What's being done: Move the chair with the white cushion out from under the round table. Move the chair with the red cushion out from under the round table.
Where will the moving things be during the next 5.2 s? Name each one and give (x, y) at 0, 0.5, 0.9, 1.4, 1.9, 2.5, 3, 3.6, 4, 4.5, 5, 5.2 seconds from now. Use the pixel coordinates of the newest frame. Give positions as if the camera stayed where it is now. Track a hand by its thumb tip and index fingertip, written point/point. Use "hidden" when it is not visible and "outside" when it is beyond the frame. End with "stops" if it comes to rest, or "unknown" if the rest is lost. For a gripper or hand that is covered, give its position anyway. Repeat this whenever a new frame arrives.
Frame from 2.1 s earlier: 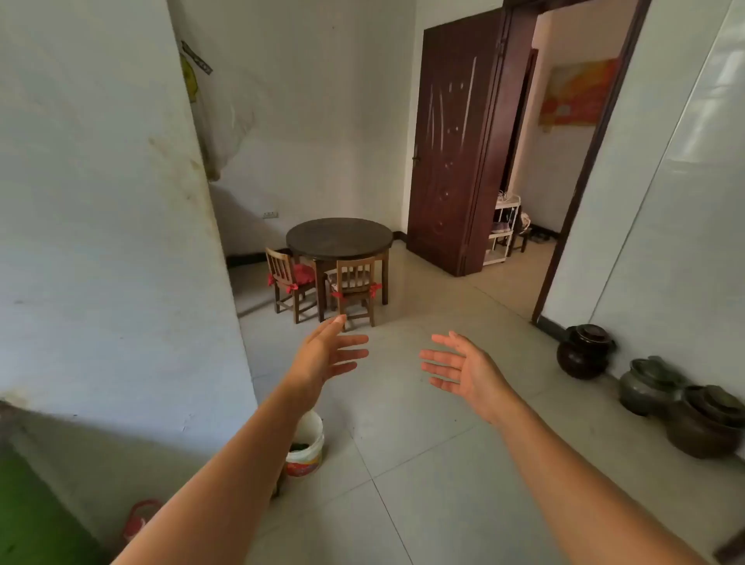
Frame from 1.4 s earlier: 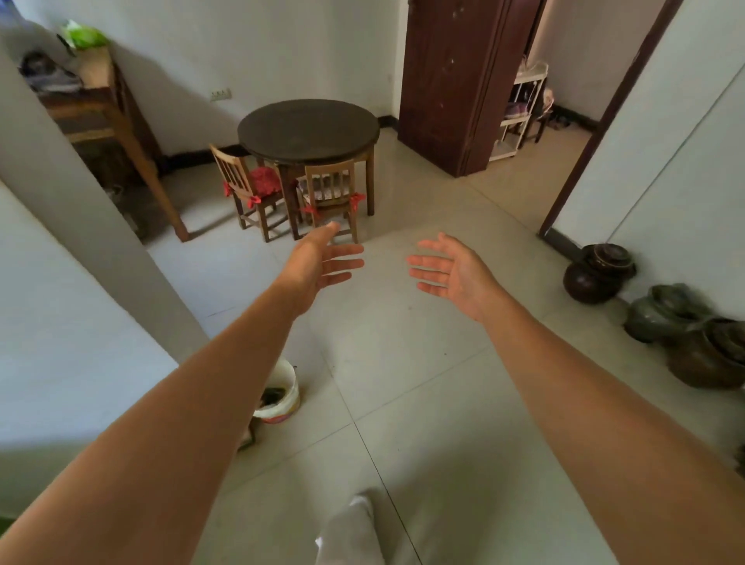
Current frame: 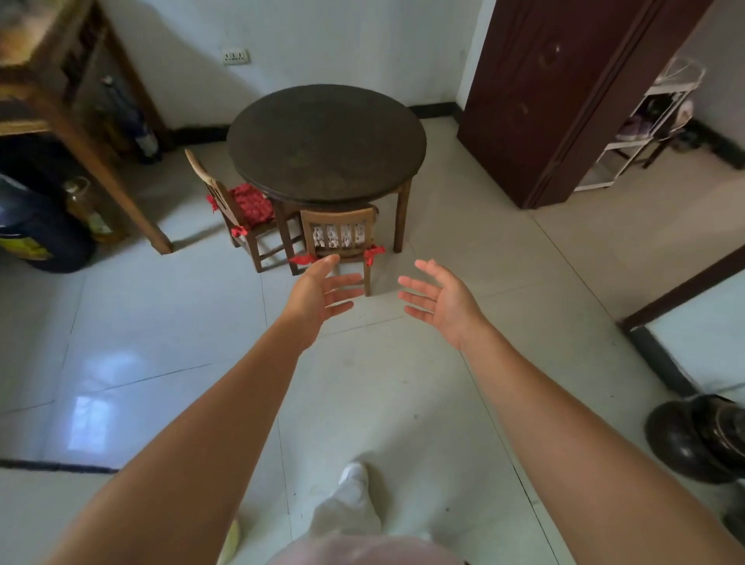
wooden chair with white cushion: (340, 241) (340, 241) (340, 241) (340, 246) (343, 256) (375, 313) (387, 363) (391, 396) stops
left hand: (332, 257)/(339, 257) (330, 170)/(338, 176) (338, 158)/(338, 161) (332, 224)/(336, 207) (333, 225)/(336, 217) (371, 280)/(377, 271) (392, 356)/(395, 344) (407, 431)/(417, 422) (418, 427)/(411, 406) (303, 344)/(299, 322) (142, 254)/(141, 247) (127, 213)/(126, 210)
right hand: (426, 262)/(413, 263) (404, 169)/(395, 176) (379, 147)/(376, 156) (358, 218)/(348, 203) (361, 230)/(351, 218) (409, 282)/(393, 270) (430, 350)/(411, 336) (451, 422)/(439, 419) (429, 427)/(420, 402) (345, 319)/(342, 308) (224, 242)/(227, 237) (206, 205)/(210, 202)

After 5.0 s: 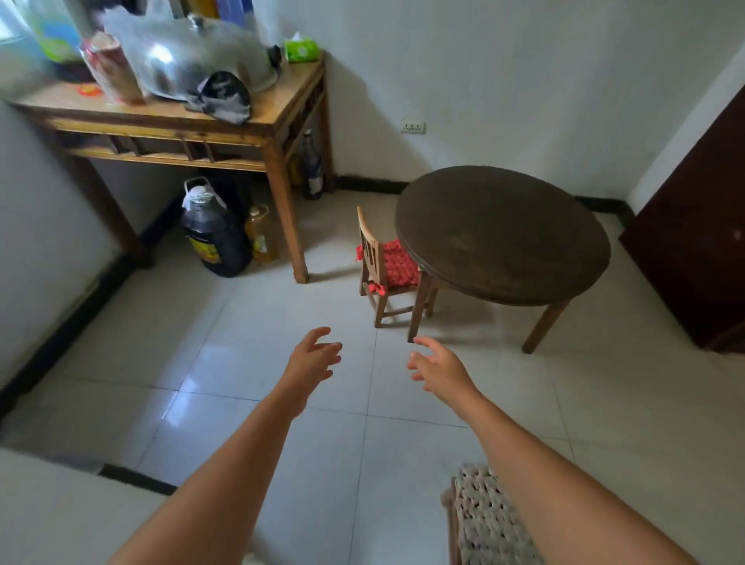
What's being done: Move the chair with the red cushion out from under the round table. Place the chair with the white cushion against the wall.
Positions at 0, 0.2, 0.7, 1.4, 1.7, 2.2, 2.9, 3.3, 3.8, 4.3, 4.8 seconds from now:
wooden chair with red cushion: (390, 268) (390, 268) (390, 268) (386, 253) (386, 262) (342, 275) (281, 334) (273, 345) (270, 333) (266, 337) (266, 337)
left hand: (338, 345)/(334, 331) (330, 290)/(325, 282) (343, 203)/(338, 203) (368, 221)/(361, 219) (366, 226)/(361, 224) (314, 226)/(310, 221) (231, 289)/(225, 280) (203, 315)/(201, 304) (205, 303)/(198, 284) (272, 301)/(259, 290) (358, 386)/(354, 358)
right hand: (412, 350)/(411, 340) (397, 298)/(397, 291) (374, 204)/(372, 201) (362, 240)/(366, 229) (365, 245)/(368, 228) (309, 247)/(313, 230) (223, 314)/(229, 295) (193, 328)/(199, 314) (218, 308)/(228, 296) (323, 290)/(325, 278) (428, 389)/(431, 365)

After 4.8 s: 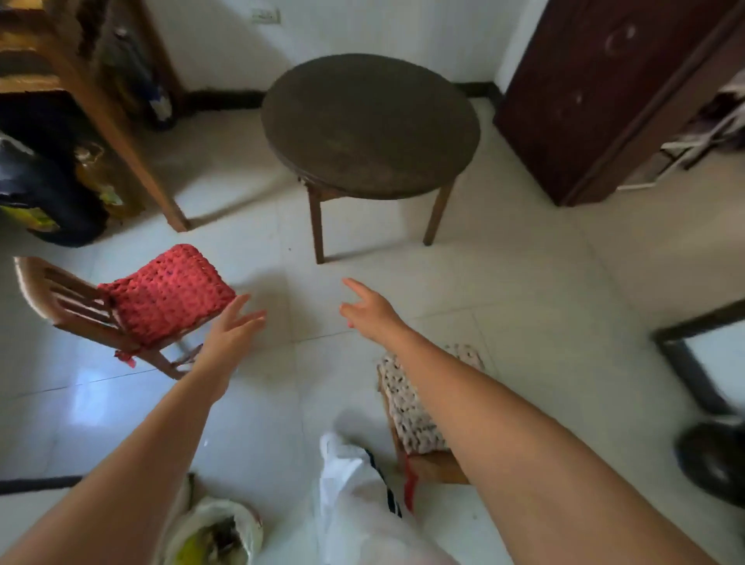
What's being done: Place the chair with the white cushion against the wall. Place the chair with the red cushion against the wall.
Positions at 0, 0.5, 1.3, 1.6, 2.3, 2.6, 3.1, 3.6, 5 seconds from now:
wooden chair with white cushion: (417, 419) (417, 419) (437, 414) (436, 404) (365, 393) (323, 384) (277, 399) (261, 405) (229, 381)
left hand: (264, 321)/(255, 293) (477, 427)/(473, 383) (470, 494)/(474, 474) (460, 476)/(463, 463) (302, 399)/(313, 393) (242, 373)/(252, 369) (168, 397)/(178, 401) (148, 419)/(168, 406) (77, 194)/(46, 211)
right hand: (342, 306)/(342, 281) (512, 414)/(511, 376) (509, 494)/(491, 475) (500, 476)/(479, 457) (319, 430)/(325, 405) (253, 402)/(262, 384) (175, 427)/(198, 394) (145, 452)/(161, 423) (103, 123)/(94, 130)

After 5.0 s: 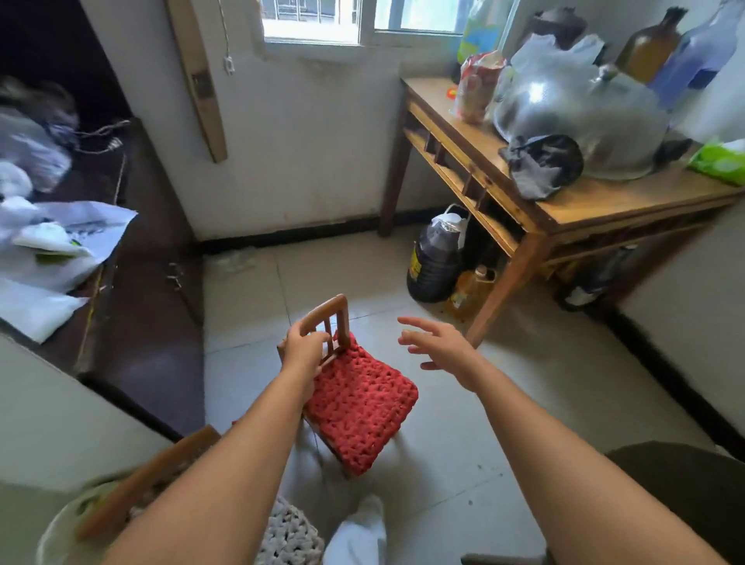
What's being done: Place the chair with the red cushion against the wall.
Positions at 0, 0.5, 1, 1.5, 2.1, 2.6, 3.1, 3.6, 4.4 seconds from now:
wooden chair with red cushion: (352, 390) (352, 390) (352, 390) (352, 390) (346, 380) (342, 386) (311, 420) (315, 407) (321, 376)
left hand: (324, 336)/(308, 318) (301, 289)/(299, 288) (316, 322)/(312, 329) (301, 337)/(293, 348) (295, 317)/(288, 352) (284, 346)/(282, 374) (240, 390)/(231, 427) (243, 387)/(243, 428) (249, 388)/(249, 399)
right hand: (398, 329)/(397, 318) (359, 259)/(351, 257) (340, 264)/(325, 268) (313, 298)/(291, 303) (330, 316)/(296, 327) (323, 327)/(295, 349) (284, 365)/(252, 393) (292, 365)/(261, 392) (268, 375)/(250, 387)

